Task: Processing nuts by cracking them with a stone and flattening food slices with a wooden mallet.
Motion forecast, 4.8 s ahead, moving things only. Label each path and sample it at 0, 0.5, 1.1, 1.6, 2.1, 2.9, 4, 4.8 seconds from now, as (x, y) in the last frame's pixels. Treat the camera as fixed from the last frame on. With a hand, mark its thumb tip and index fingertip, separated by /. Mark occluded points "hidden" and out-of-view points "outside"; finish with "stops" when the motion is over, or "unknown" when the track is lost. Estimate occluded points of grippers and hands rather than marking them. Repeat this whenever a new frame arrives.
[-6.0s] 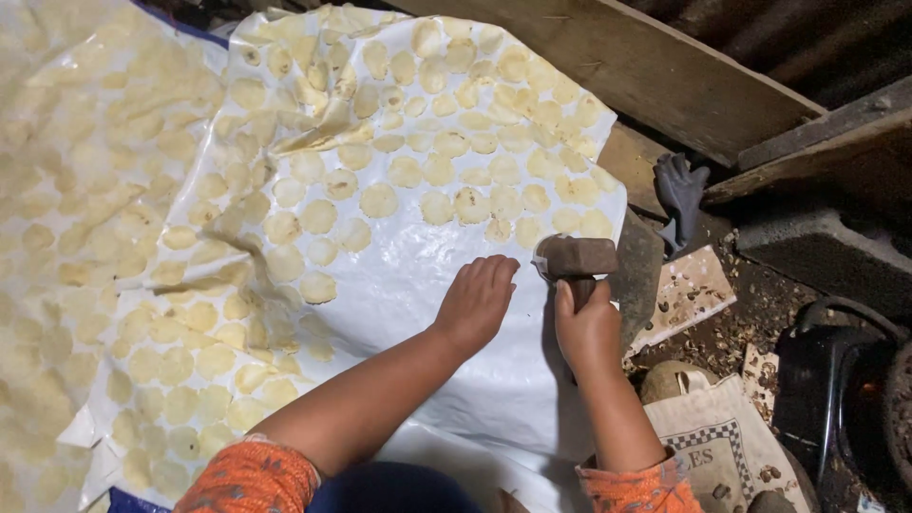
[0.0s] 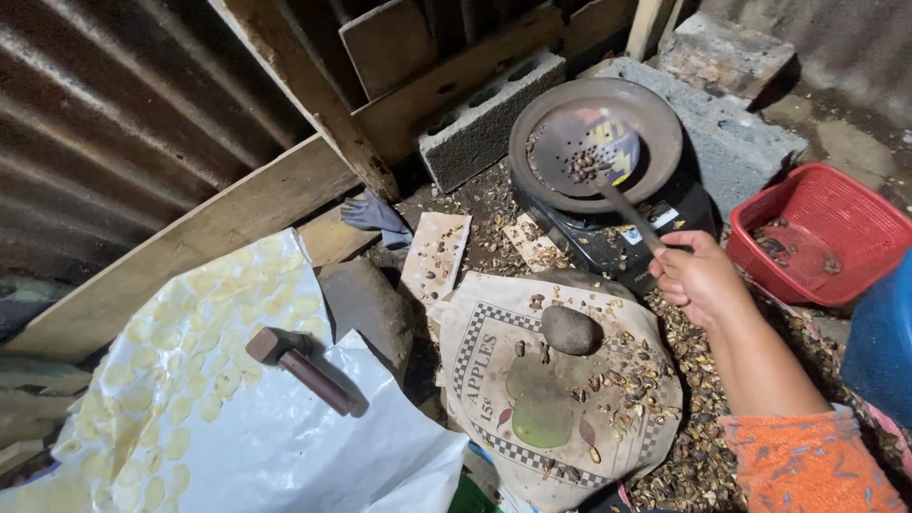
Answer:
perforated metal ladle with wooden handle: (610, 188) (616, 159) (614, 188) (608, 192) (557, 248) (591, 191) (608, 187) (608, 187)
round grey stone: (570, 331) (570, 331) (570, 331) (570, 331) (570, 331) (570, 331) (570, 331) (562, 348)
handful of nuts: (584, 165) (592, 131) (594, 159) (577, 178) (512, 240) (514, 360) hidden hidden
right hand: (661, 249)/(671, 234) (680, 241)/(680, 227) (671, 257)/(670, 242) (677, 260)/(676, 246) (701, 360)/(686, 317) (641, 236)/(629, 221) (573, 392)/(579, 381) (542, 354)/(541, 328)

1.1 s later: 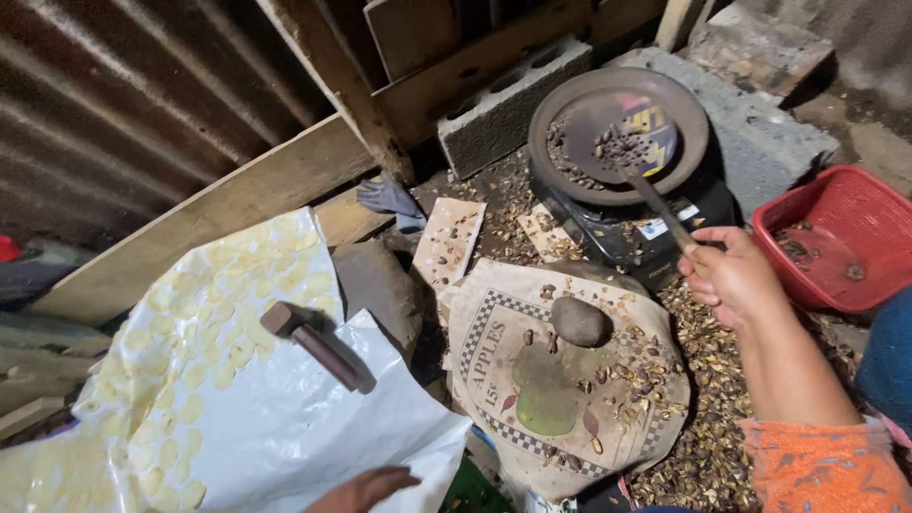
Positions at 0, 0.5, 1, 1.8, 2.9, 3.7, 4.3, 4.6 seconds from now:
perforated metal ladle with wooden handle: (638, 180) (632, 183) (578, 238) (615, 182) (635, 177) stops
round grey stone: (579, 321) (579, 321) (579, 321) (579, 321) (579, 321) (575, 339) (546, 347) (561, 343)
handful of nuts: (620, 148) (601, 167) (531, 227) (526, 346) hidden hidden hidden (523, 347)
left hand: (397, 510)/(415, 485) (504, 259)/(525, 251) (483, 278)/(511, 259) (539, 360)/(537, 345) (526, 365)/(523, 358) (518, 352)/(514, 347) (509, 357)/(506, 338) (523, 348)/(512, 344)
right hand: (693, 251)/(693, 236) (699, 255)/(699, 241) (717, 356)/(705, 312) (663, 229)/(652, 214) (584, 382)/(591, 371) (554, 343)/(554, 317) (527, 356)/(520, 328) (539, 348)/(540, 324)

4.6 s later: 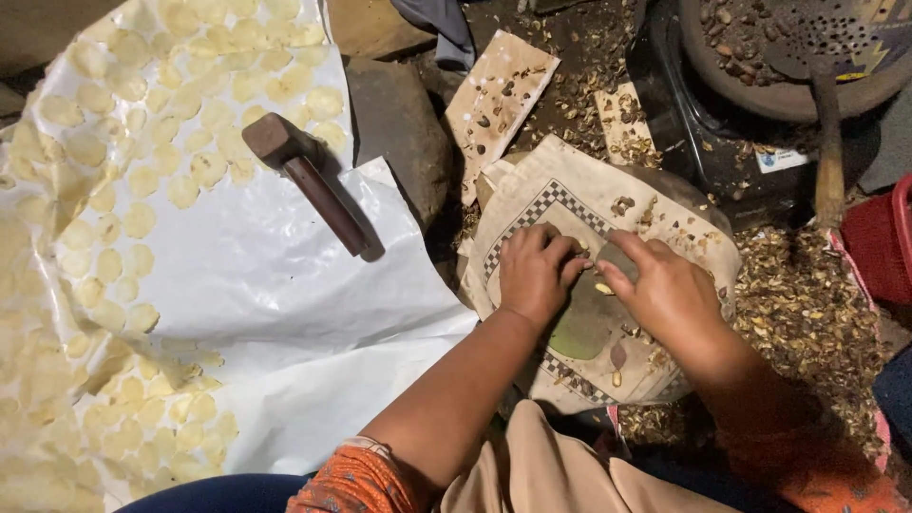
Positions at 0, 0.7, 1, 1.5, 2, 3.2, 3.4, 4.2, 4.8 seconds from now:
round grey stone: (620, 264) (615, 269) (594, 248) (619, 248) (608, 252) (593, 243) (592, 255) (577, 252) (575, 244)
handful of nuts: (586, 259) (582, 262) (559, 257) (580, 271) (573, 271) (567, 268) stops
left hand: (585, 261)/(572, 252) (574, 261)/(564, 255) (547, 266)/(555, 248) (575, 261)/(569, 256) (554, 257)/(553, 246) (543, 257)/(551, 243) (563, 245)/(562, 237) (548, 253)/(543, 242) (548, 253)/(543, 217)
right hand: (608, 267)/(615, 239) (605, 274)/(602, 243) (586, 259)/(586, 229) (606, 254)/(614, 216) (600, 257)/(611, 229) (581, 245)/(591, 218) (583, 263)/(582, 232) (571, 262)/(564, 230) (567, 251)/(567, 221)

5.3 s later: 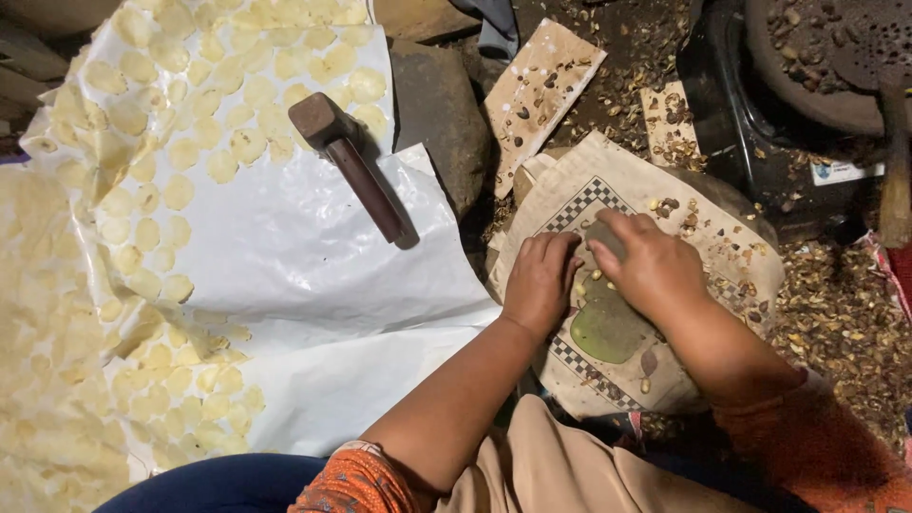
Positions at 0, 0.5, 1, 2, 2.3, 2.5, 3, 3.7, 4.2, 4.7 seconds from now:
round grey stone: (607, 239) (654, 225) stops
handful of nuts: (589, 278) (589, 278) (589, 278) (589, 278) (589, 278) (589, 278) (589, 278) (591, 264) (550, 273) (561, 314)
left hand: (580, 261)/(575, 237) (592, 312)/(578, 274) (556, 257)/(564, 254) (610, 291)/(637, 278) (618, 303)/(642, 295) (608, 290)/(632, 290) (559, 256)/(572, 268) (593, 265)/(597, 261) (557, 247)/(563, 252) (564, 282)/(579, 285)
right hand: (595, 246)/(602, 215) (765, 304)/(758, 299) (783, 395)/(781, 402) (661, 309)/(650, 299) (643, 322)/(637, 307) (676, 276)/(673, 265) (634, 273)/(626, 268) (669, 204)/(669, 198) (638, 309)/(639, 303) (620, 293)/(610, 289)

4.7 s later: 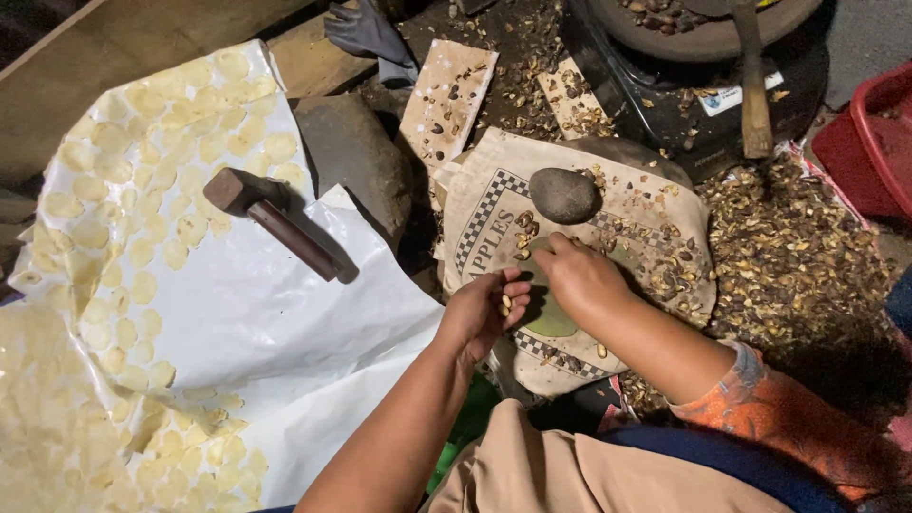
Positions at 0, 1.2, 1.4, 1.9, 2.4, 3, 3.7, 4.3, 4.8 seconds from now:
brown square-headed mallet: (261, 209) (261, 209) (261, 209) (261, 209) (254, 225) (164, 198) (222, 251) (244, 249) (205, 238)
handful of nuts: (506, 302) (490, 293) (466, 301) hidden hidden (84, 316) hidden hidden hidden
left hand: (499, 272)/(517, 271) (503, 266)/(528, 251) (505, 268)/(526, 255) (73, 253)/(106, 230) (229, 273)/(229, 270) (235, 257)/(231, 255) (217, 275)/(218, 272) (196, 270)/(199, 272) (203, 284)/(199, 277)
right hand: (551, 268)/(543, 267) (535, 266)/(525, 256) (566, 253)/(557, 248) (430, 261)/(442, 256) (263, 247)/(293, 230) (188, 215)/(207, 211) (239, 268)/(272, 255) (260, 264)/(288, 247) (228, 257)/(245, 245)

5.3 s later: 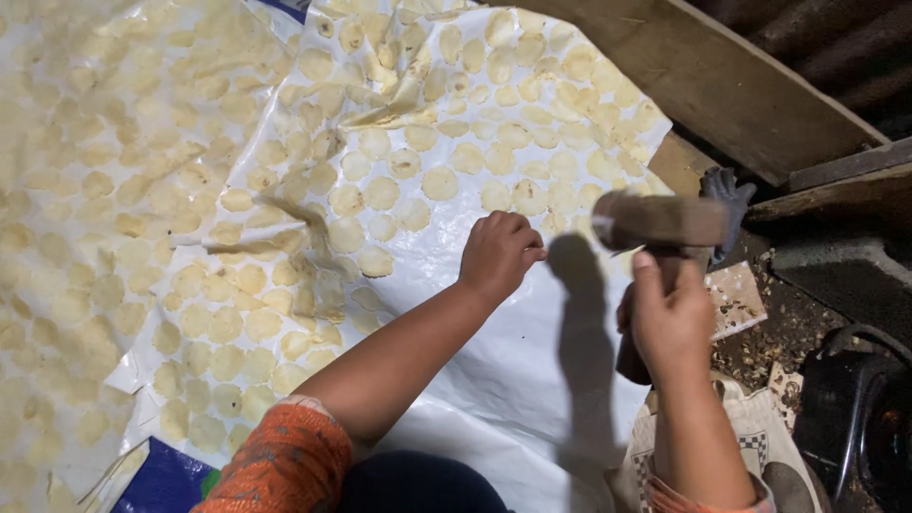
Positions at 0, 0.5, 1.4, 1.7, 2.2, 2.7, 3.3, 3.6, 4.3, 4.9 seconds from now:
brown square-headed mallet: (661, 245) (574, 261) (570, 261) (616, 247) (566, 251) (571, 220) (711, 180) (532, 240) (568, 203) (512, 216)
left hand: (541, 255)/(535, 247) (505, 249)/(510, 238) (507, 227)/(507, 220) (504, 236)/(496, 216) (486, 233)/(488, 230) (496, 244)/(487, 215) (510, 233)/(515, 210) (466, 202)/(467, 193) (468, 224)/(483, 203) (426, 225)/(428, 209)
right hand: (643, 260)/(643, 274) (559, 278)/(582, 286) (552, 276)/(582, 266) (586, 262)/(607, 272) (555, 269)/(577, 267) (549, 245)/(572, 251) (676, 210)/(697, 207) (520, 265)/(549, 265) (546, 228)/(562, 239) (500, 237)/(525, 251)

